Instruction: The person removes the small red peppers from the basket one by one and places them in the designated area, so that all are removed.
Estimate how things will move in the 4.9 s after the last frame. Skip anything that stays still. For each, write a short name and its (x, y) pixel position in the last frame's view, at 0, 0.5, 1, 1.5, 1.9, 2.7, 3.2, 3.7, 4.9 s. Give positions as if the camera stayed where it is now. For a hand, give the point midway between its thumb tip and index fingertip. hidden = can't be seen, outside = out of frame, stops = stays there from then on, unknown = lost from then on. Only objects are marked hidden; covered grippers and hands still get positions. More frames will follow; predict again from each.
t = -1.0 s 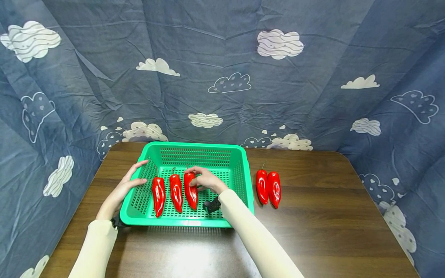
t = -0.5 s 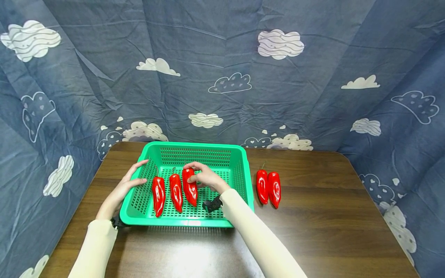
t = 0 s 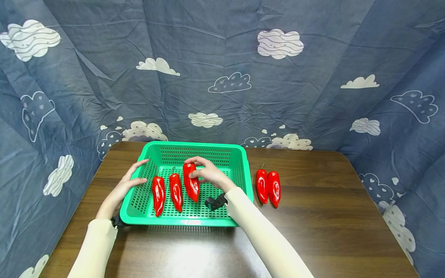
small red pepper: (191, 181) (196, 179) (203, 175) (216, 174) (225, 174) (239, 173) (246, 174) (253, 174) (271, 177)
right hand: (194, 169) (199, 166) (207, 162) (218, 160) (228, 160) (243, 159) (250, 160) (258, 160) (275, 162)

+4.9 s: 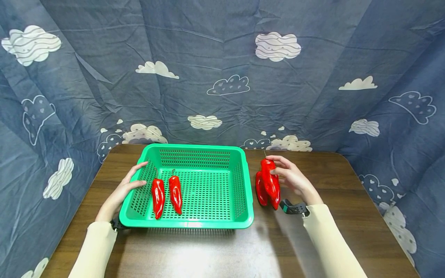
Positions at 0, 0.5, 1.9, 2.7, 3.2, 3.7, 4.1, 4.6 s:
small red pepper: (270, 178) (277, 180) (288, 186) (287, 191) stops
right hand: (274, 163) (281, 164) (292, 172) (292, 177) (290, 178) (291, 177) (297, 174) (294, 172)

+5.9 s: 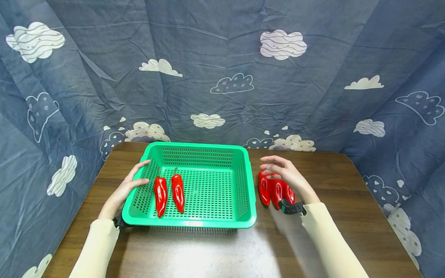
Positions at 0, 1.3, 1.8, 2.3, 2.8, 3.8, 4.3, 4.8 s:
right hand: (269, 163) (238, 161) (227, 162) (215, 168) (208, 171) (194, 175) (189, 179) (185, 181)

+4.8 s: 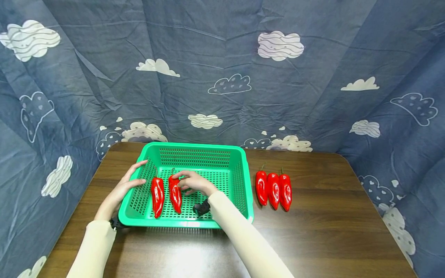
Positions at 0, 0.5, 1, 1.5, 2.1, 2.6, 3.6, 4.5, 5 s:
small red pepper: (175, 193) (174, 193) (175, 194) (175, 191) (179, 186) (184, 182) (194, 177) (211, 173) (220, 173)
right hand: (182, 182) (178, 184) (180, 183) (181, 179) (183, 176) (188, 172) (198, 167) (215, 163) (224, 163)

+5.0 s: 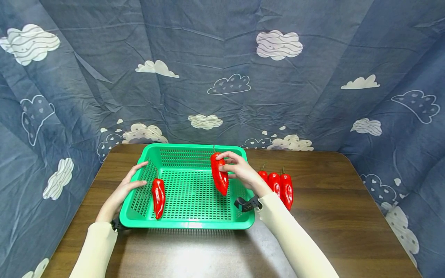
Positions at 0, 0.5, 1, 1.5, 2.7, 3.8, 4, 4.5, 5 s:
small red pepper: (220, 174) (229, 173) (239, 173) (250, 173) (270, 174) (289, 177) (293, 178) (299, 180) (301, 182)
right hand: (225, 164) (234, 163) (245, 163) (256, 162) (276, 163) (295, 165) (299, 166) (305, 169) (307, 171)

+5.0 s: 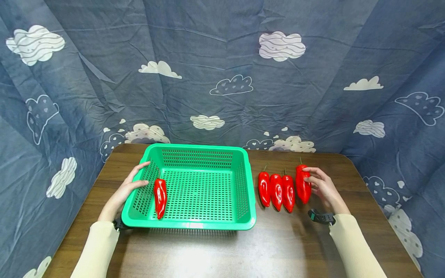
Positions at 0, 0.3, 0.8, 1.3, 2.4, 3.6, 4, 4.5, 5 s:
small red pepper: (303, 184) (303, 186) (301, 191) (300, 192) stops
right hand: (309, 172) (308, 175) (307, 179) (305, 181) (311, 175) (282, 166) (270, 164) (259, 162) (245, 161)

